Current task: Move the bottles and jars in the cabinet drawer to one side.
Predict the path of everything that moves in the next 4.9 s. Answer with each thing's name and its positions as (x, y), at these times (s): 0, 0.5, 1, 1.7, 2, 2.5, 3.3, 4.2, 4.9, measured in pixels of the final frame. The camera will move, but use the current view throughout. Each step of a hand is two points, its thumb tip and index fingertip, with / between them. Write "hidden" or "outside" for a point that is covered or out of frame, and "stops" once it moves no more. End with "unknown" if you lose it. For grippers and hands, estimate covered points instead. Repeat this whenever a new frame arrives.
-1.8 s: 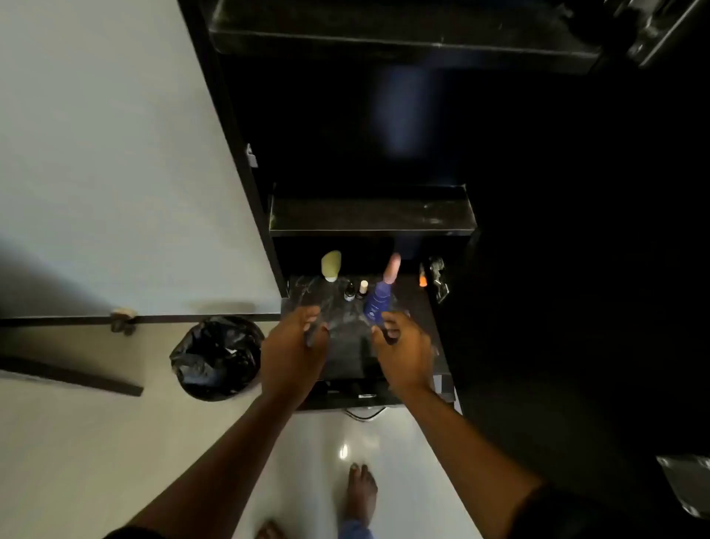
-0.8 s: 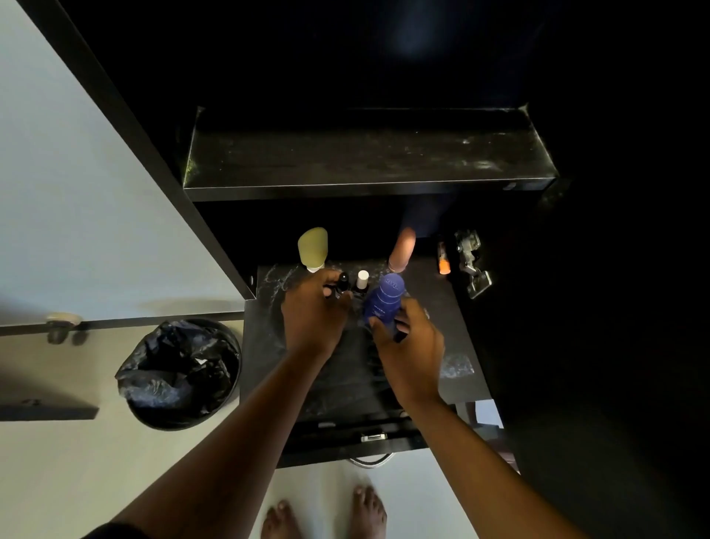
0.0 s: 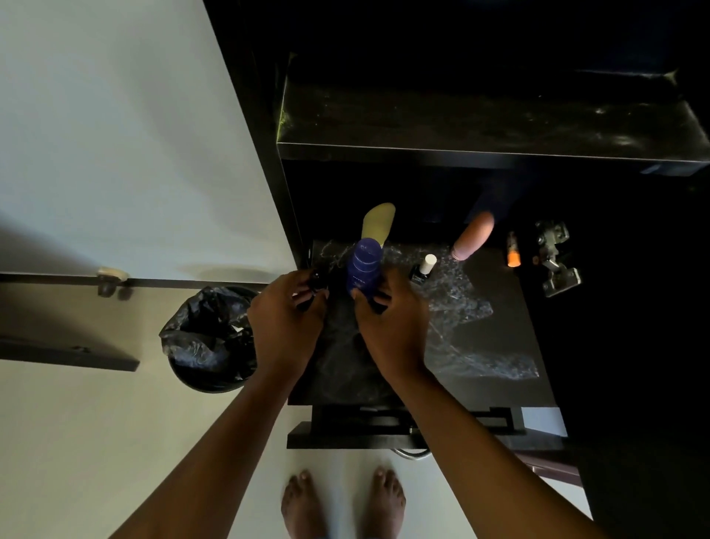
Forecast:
small dark bottle with white cap: (425, 268) (425, 268) (425, 268) (363, 338) (323, 322) (324, 312) hidden hidden (327, 309)
peach cosmetic tube: (474, 236) (474, 236) (474, 235) (420, 297) (374, 308) (366, 314) hidden (366, 316) (366, 316)
yellow cosmetic tube: (378, 222) (378, 222) (378, 222) (378, 222) (378, 222) (378, 222) hidden hidden (478, 294)
orange lip balm stick: (513, 250) (513, 250) (513, 250) (513, 250) (513, 250) (513, 250) hidden hidden (482, 308)
left hand: (325, 290)/(315, 271) (382, 365)/(390, 340) (439, 283)/(415, 250) (374, 340)/(367, 321) (331, 328)/(329, 305) (329, 334)/(315, 300) (429, 236)/(420, 224) (403, 218)/(400, 187) (453, 286)/(481, 258)
right hand: (354, 291)/(370, 275) (440, 302)/(460, 284) (457, 247)/(479, 237) (413, 313)/(423, 287) (371, 324)/(380, 301) (367, 329)/(375, 298) (481, 284)/(490, 243) (487, 275)/(483, 251) (479, 316)/(488, 290)

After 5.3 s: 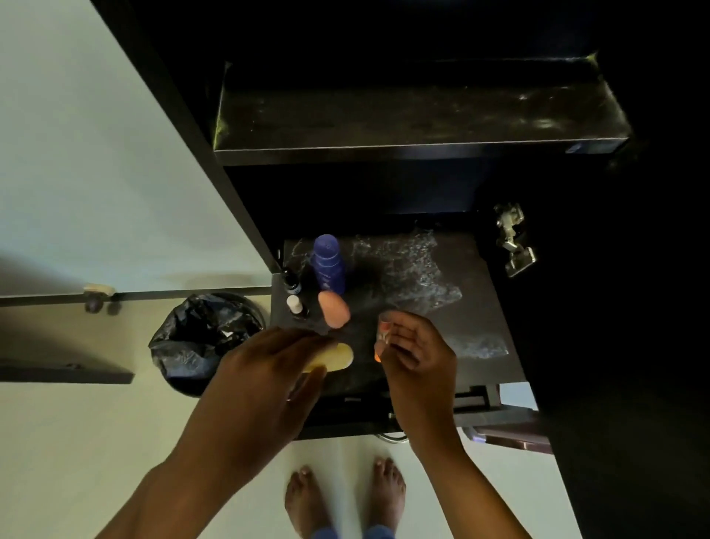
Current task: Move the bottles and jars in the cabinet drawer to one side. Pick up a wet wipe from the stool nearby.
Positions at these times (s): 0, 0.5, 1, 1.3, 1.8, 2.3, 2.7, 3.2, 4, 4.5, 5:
yellow cosmetic tube: (332, 358) (291, 346) stops
orange lip balm stick: (382, 340) (330, 344) stops
left hand: (322, 380)/(341, 341) (283, 364)/(293, 331) (288, 362)/(291, 321) (293, 366)/(289, 322) (391, 368)/(365, 291) unknown
right hand: (379, 346)/(383, 318) (332, 352)/(333, 337) (334, 346)/(333, 330) (332, 353)/(337, 329) (408, 352)/(420, 315) unknown

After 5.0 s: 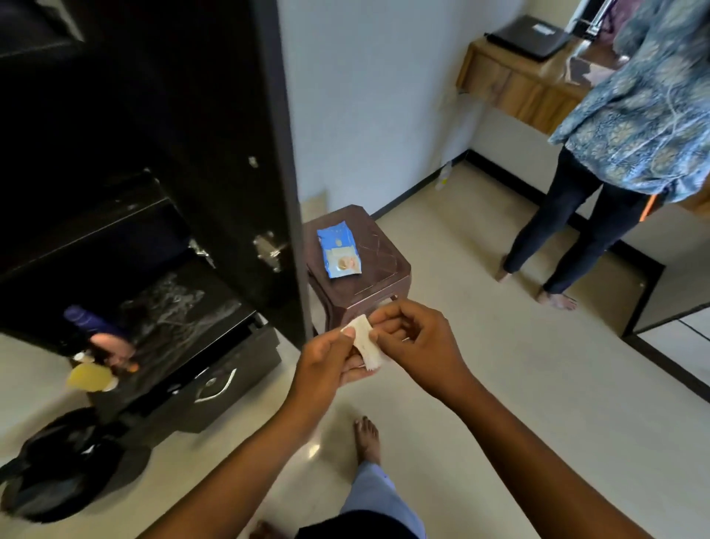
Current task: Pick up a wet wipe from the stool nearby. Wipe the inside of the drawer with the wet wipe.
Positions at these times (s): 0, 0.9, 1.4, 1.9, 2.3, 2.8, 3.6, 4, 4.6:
white wet wipe: (363, 341) (152, 345) (159, 271) (160, 283) (176, 274) (165, 274) (179, 252) (195, 277) (192, 287)
left hand: (349, 333)/(364, 330) (134, 336)/(138, 334) (202, 366)/(184, 341) (195, 364)/(185, 350) (200, 375)/(187, 355) (203, 383)/(190, 358) (201, 379)/(187, 356) (203, 381)/(187, 357) (197, 370)/(183, 349)
right hand: (375, 335)/(374, 324) (170, 344)/(170, 336) (170, 272)/(167, 272) (173, 289)/(170, 283) (182, 295)/(179, 278) (173, 293)/(169, 280) (166, 271)/(190, 257) (183, 304)/(204, 280) (186, 311)/(197, 291)

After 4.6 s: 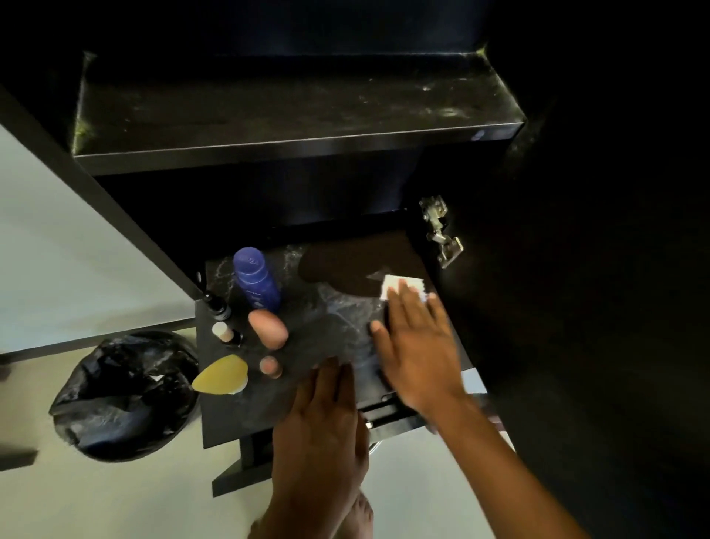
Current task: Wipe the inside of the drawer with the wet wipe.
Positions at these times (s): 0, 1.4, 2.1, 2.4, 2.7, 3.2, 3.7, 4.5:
white wet wipe: (403, 288) (349, 301) (422, 344) (418, 280) (449, 348) (333, 389) (341, 370) (318, 362)
left hand: (362, 435)/(348, 379) (364, 470)/(336, 390) (342, 501)/(328, 419) (342, 494)/(329, 413) (346, 492)/(329, 415) (331, 481)/(300, 425) (329, 485)/(287, 428) (314, 491)/(289, 428)
right hand: (379, 323)/(394, 290) (349, 339)/(343, 304) (388, 388)/(411, 351) (385, 317)/(415, 284) (417, 397)/(442, 354) (327, 448)/(325, 401) (342, 422)/(336, 378) (327, 414)/(308, 370)

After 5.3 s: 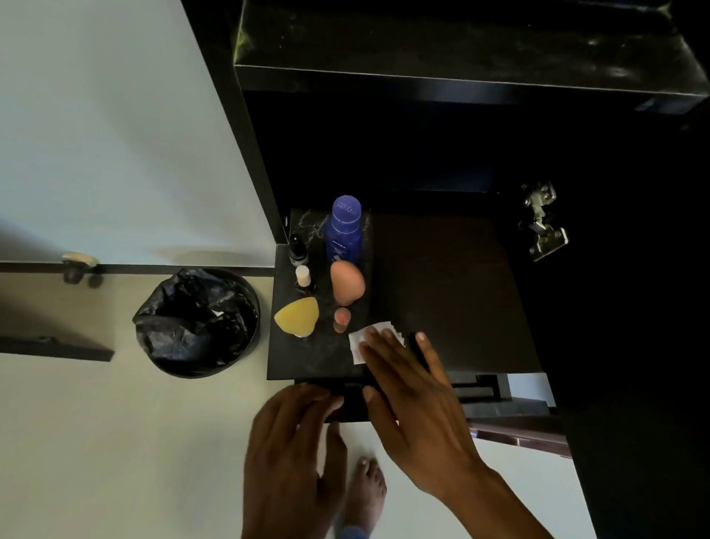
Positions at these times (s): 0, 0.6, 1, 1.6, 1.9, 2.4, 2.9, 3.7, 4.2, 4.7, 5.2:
small dark bottle with white cap: (304, 279) (304, 279) (304, 279) (304, 279) (304, 279) (304, 279) (304, 279) (304, 280) (343, 296) (446, 245) (452, 240)
peach cosmetic tube: (347, 282) (347, 282) (347, 282) (347, 282) (347, 282) (347, 282) (347, 282) (348, 282) (395, 275) (499, 233) (503, 231)
yellow cosmetic tube: (297, 317) (298, 316) (306, 323) (443, 250) (444, 211) (447, 203) stops
orange lip balm stick: (342, 320) (342, 320) (353, 320) (481, 230) (481, 209) stops
left hand: (336, 433)/(335, 402) (311, 337)/(285, 306) (321, 343)/(296, 320) (446, 269)/(434, 248) (443, 231)/(427, 211) (446, 224)/(428, 215) (429, 291)/(413, 248) (318, 287)/(296, 267) (354, 300)/(349, 290) (451, 251)/(450, 234) (461, 244)/(454, 231)
right hand: (372, 382)/(367, 342) (331, 327)/(344, 322) (344, 325)/(350, 323) (476, 229)/(477, 227) (478, 209)/(487, 202) (478, 220)/(492, 202) (470, 301)/(492, 271) (328, 294)/(351, 270) (377, 286)/(394, 265) (488, 241)/(510, 223) (489, 240)/(520, 216)

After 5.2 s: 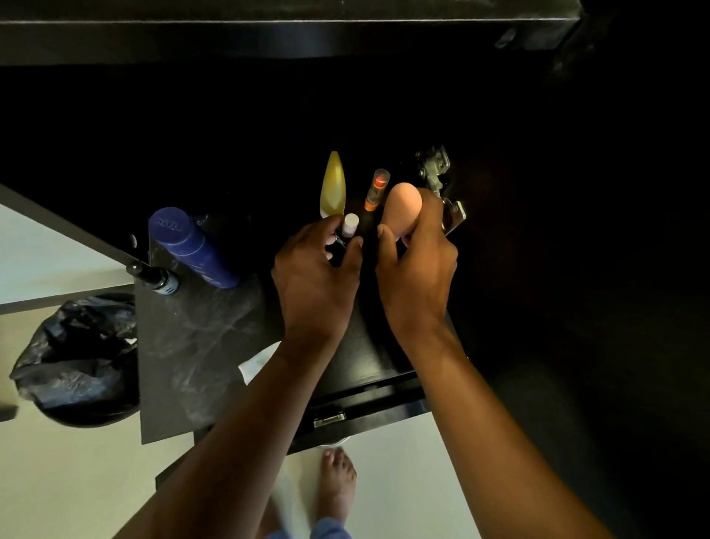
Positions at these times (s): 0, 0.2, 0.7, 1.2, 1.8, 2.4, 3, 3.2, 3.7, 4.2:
blue lotion bottle: (193, 248) (193, 248) (193, 248) (198, 249) (245, 248) (433, 246) stops
small black dropper bottle: (155, 278) (155, 278) (155, 278) (153, 280) (189, 267) (361, 261) (380, 259) stops
left hand: (355, 234)/(347, 219) (352, 239)/(339, 216) (229, 329)/(230, 334) (162, 278)/(134, 261) (199, 274)/(188, 260) (371, 270)/(362, 250) (386, 265)/(382, 245) (383, 265)/(377, 244) (353, 299)/(349, 264) (191, 376)/(209, 342)
right hand: (385, 225)/(414, 192) (383, 238)/(433, 190) (317, 317)/(323, 297) (205, 288)/(227, 237) (244, 278)/(264, 251) (401, 269)/(439, 238) (401, 266)/(450, 233) (399, 269)/(449, 236) (420, 324)/(449, 295) (281, 411)/(272, 373)

